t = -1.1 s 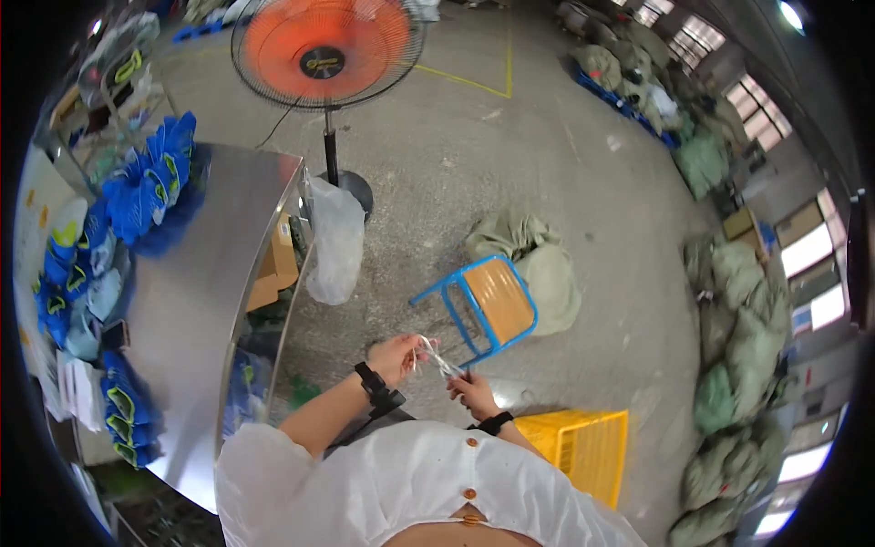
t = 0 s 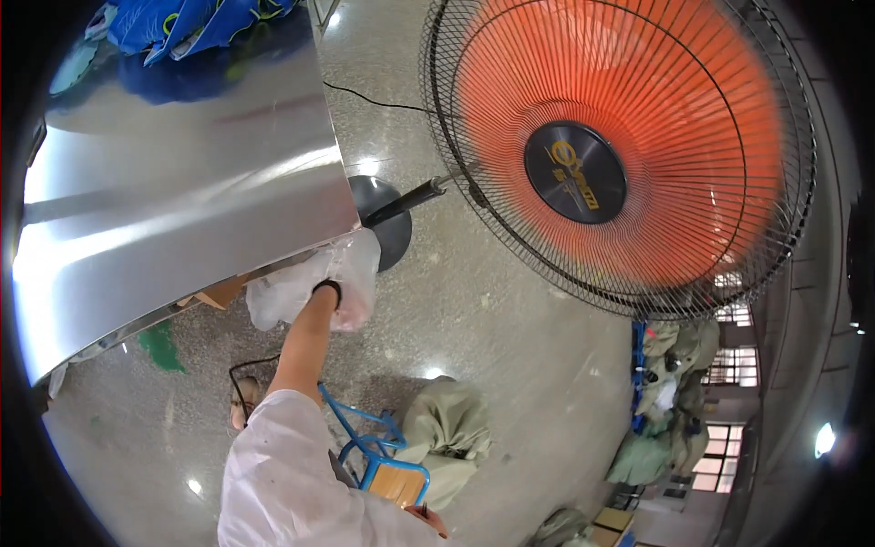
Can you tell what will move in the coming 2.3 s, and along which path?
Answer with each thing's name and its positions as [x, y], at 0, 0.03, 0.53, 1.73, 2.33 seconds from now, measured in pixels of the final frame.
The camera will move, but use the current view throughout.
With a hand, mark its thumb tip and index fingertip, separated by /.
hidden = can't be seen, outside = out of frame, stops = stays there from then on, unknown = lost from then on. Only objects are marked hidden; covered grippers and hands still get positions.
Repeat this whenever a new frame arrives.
small dark thread snips: [420, 511] [419, 510] [374, 440] hidden hidden
left hand: [354, 291]/[350, 285] [354, 290]/[350, 283] [273, 329]/[280, 323] [177, 446]/[183, 434] outside
right hand: [410, 512]/[410, 509] [409, 511]/[409, 507] [363, 452]/[363, 437] [250, 467]/[251, 454] outside

